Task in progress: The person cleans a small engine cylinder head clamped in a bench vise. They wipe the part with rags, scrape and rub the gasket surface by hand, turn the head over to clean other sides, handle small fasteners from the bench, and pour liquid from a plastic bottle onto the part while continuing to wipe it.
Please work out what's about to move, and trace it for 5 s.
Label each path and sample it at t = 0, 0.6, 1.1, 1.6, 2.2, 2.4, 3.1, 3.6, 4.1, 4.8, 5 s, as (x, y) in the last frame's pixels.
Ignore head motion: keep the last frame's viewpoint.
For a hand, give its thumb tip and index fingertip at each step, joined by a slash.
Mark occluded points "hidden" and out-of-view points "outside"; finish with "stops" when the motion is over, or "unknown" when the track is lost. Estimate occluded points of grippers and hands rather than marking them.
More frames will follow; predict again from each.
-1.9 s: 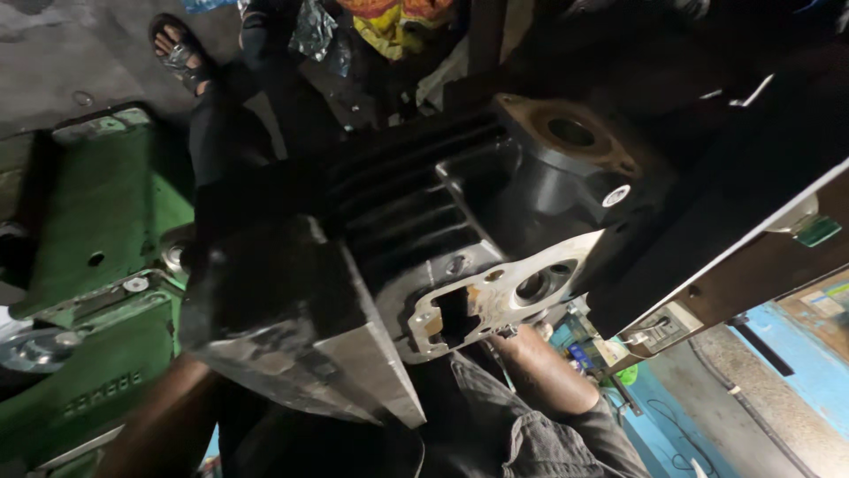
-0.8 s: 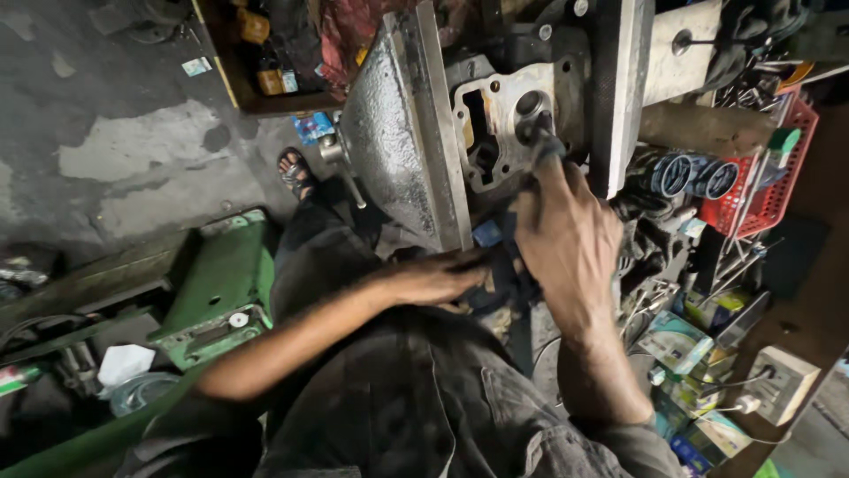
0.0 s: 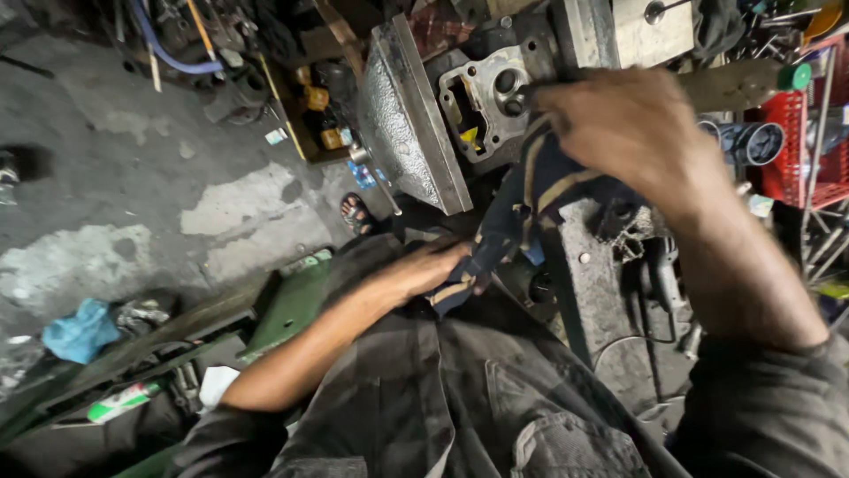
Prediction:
navy rag with tan stripes: (531, 193) (482, 229) (746, 277) stops
steel engine valve: hidden hidden hidden (691, 154) (522, 105) (515, 101) stops
left hand: (478, 249)/(491, 261) (489, 249)/(503, 242) (560, 324)/(565, 316) (470, 266)/(477, 258) (477, 217)/(487, 218) (473, 212)/(480, 214) (436, 156)/(463, 147) (425, 179)/(475, 145) (428, 165)/(468, 130) (423, 155)/(468, 140) (424, 164)/(468, 132)
right hand: (577, 116)/(580, 117) (515, 280)/(532, 241) (678, 270)/(698, 272) (668, 145)/(673, 152) (534, 103)/(567, 50) (528, 102)/(540, 66) (517, 108)/(526, 82) (530, 116)/(511, 90) (552, 133)/(511, 110) (556, 131)/(518, 104) (546, 129)/(515, 102)

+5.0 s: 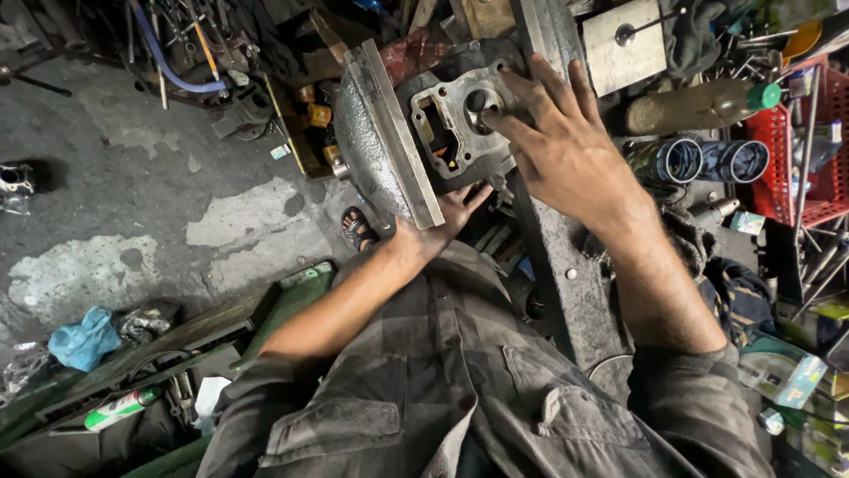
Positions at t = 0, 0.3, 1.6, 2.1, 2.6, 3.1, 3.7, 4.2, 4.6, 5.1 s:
left hand: (407, 178)/(452, 148) (423, 175)/(440, 171) (427, 185)/(428, 195) (426, 184)/(426, 192) (427, 177)/(443, 179) (423, 176)/(451, 159) (437, 182)/(455, 164) (433, 184)/(444, 178) (440, 193)/(444, 194) (444, 199)/(463, 179)
right hand: (520, 145)/(490, 120) (516, 154)/(489, 133) (542, 150)/(491, 132) (538, 150)/(488, 122) (495, 154)/(487, 134) (483, 166)/(491, 127) (495, 160)/(497, 130) (490, 159)/(499, 135) (486, 161)/(491, 136) (479, 169)/(493, 135)

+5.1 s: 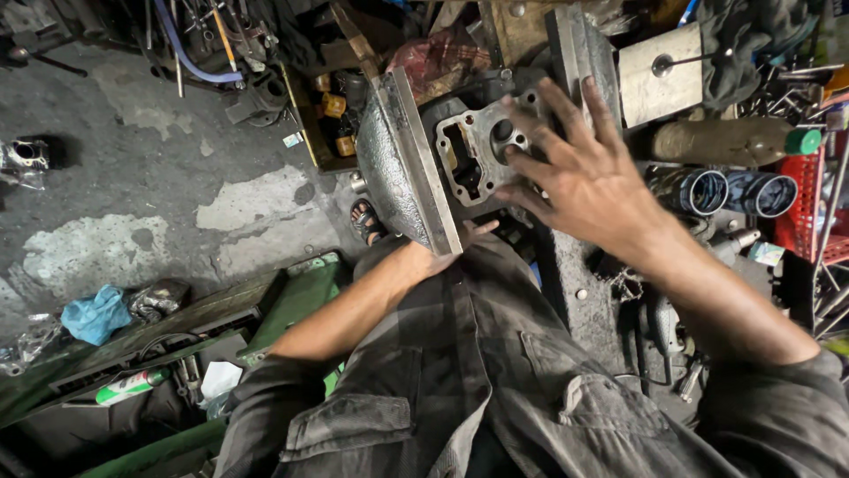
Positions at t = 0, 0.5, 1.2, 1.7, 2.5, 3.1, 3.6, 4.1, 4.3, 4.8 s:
navy rag with tan stripes: (746, 321) (746, 321) (746, 321) (746, 321) (746, 321) (738, 337) (729, 368) (712, 362) (752, 351) (718, 366)
steel engine valve: (508, 155) (508, 154) hidden hidden (644, 374) (678, 421) hidden hidden hidden hidden
left hand: (461, 213)/(481, 193) (458, 204)/(472, 185) (456, 184)/(479, 166) (416, 190)/(449, 188) (459, 306)/(466, 291) (711, 349)/(733, 326) (755, 358)/(740, 338) (789, 375)/(788, 356) (839, 361)/(846, 345) (773, 385)/(790, 382)
right hand: (501, 194)/(518, 160) (501, 185)/(520, 160) (500, 161)/(503, 121) outside (633, 396)/(627, 386) (672, 440)/(668, 430) (720, 448)/(742, 452) (701, 371)/(714, 370) (780, 419)/(800, 424) (842, 430)/(834, 423)

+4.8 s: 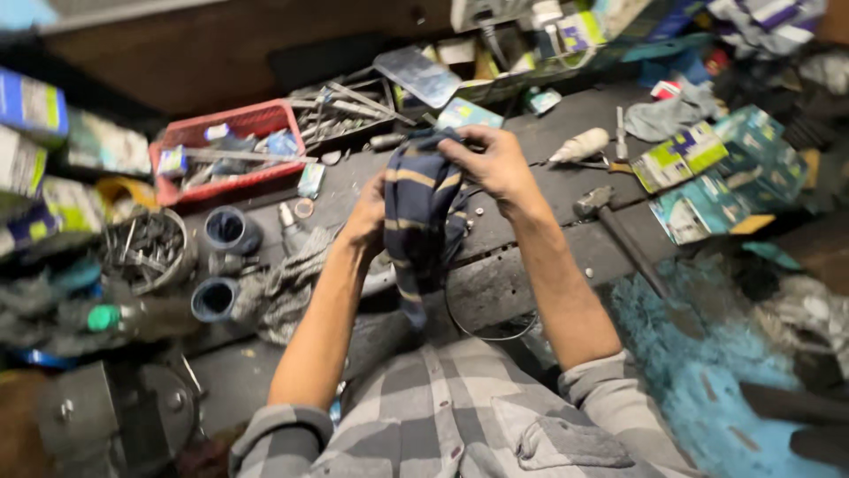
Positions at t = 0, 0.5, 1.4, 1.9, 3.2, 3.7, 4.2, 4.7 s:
navy rag with tan stripes: (422, 219) (415, 225) (405, 205) (421, 201) (394, 200) stops
steel engine valve: hidden (392, 179) (475, 253) (435, 232) hidden outside outside outside
left hand: (413, 199)/(416, 173) (416, 209)/(414, 195) (392, 197)/(390, 175) (424, 215)/(408, 185) (356, 402)/(338, 393) outside/(300, 467) outside/(284, 463) outside
right hand: (444, 145)/(443, 145) (422, 206)/(416, 210) (501, 266)/(498, 261) (436, 232)/(431, 226) (355, 308)/(316, 310) outside outside outside

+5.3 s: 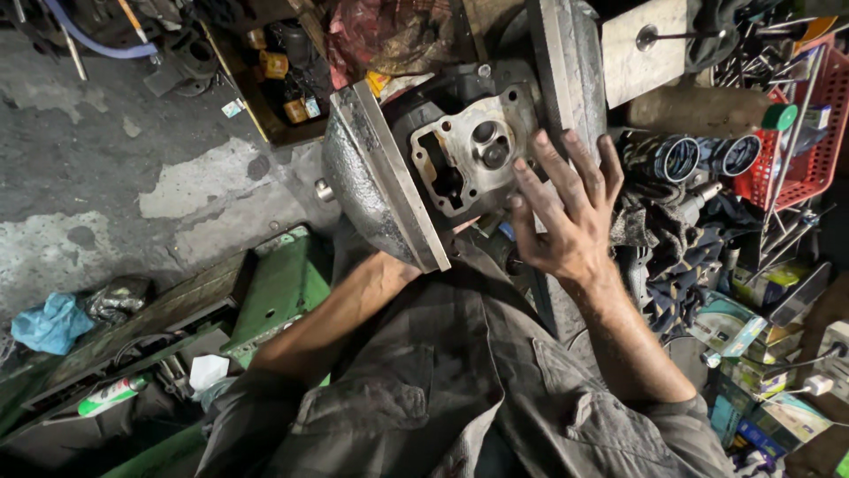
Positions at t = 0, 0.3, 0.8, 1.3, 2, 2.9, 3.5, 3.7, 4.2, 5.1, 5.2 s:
steel engine valve: (494, 155) (491, 151) (490, 149) (488, 141) (479, 140) (486, 150) (480, 150) (479, 144) (484, 136) (493, 129) (491, 139)
left hand: (428, 179)/(455, 165) (429, 180)/(455, 162) (430, 175)/(456, 158) (429, 175)/(448, 158) (413, 166)/(446, 149) (415, 172)/(454, 160) (421, 181)/(450, 166) (445, 190)/(455, 167) (444, 205)/(455, 169) (421, 171)/(448, 150) (424, 173)/(450, 152)
right hand: (523, 198)/(518, 168) (507, 222)/(497, 191) (520, 223)/(509, 182) (522, 212)/(501, 179) (526, 237)/(506, 216) (527, 229)/(508, 208) (528, 229)/(507, 180) (525, 233)/(505, 195) (539, 222)/(519, 200) (534, 201)/(509, 166) (530, 202)/(508, 172)

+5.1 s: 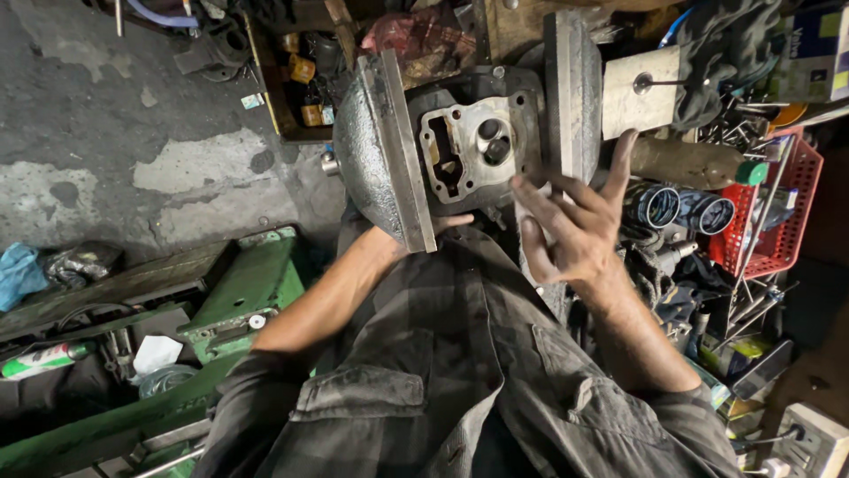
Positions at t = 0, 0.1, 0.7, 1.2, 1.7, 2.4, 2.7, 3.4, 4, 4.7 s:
engine cylinder head: (475, 143) (475, 143) (475, 143) (475, 143) (475, 143) (475, 143) (473, 141) (492, 284) (519, 439) (494, 450)
steel engine valve: (496, 150) (493, 153) hidden hidden (585, 198) hidden hidden hidden hidden hidden
steel vise handle: (330, 163) (330, 163) (330, 163) (330, 163) (330, 163) (330, 163) (312, 105) (385, 240) stops
left hand: (422, 176)/(451, 163) (425, 178)/(453, 165) (419, 158)/(455, 149) (411, 171)/(430, 157) (397, 234)/(393, 209) (353, 297)/(349, 274) outside (346, 222)/(341, 205) outside/(487, 316) outside/(484, 343)
right hand: (524, 210)/(506, 173) (521, 210)/(504, 178) (511, 159)/(499, 115) (736, 152)/(732, 119) (578, 203)/(586, 195) (500, 240)/(484, 205) (477, 180)/(477, 155) (510, 307)/(487, 269) (501, 378)/(459, 350) (469, 390)/(421, 365)

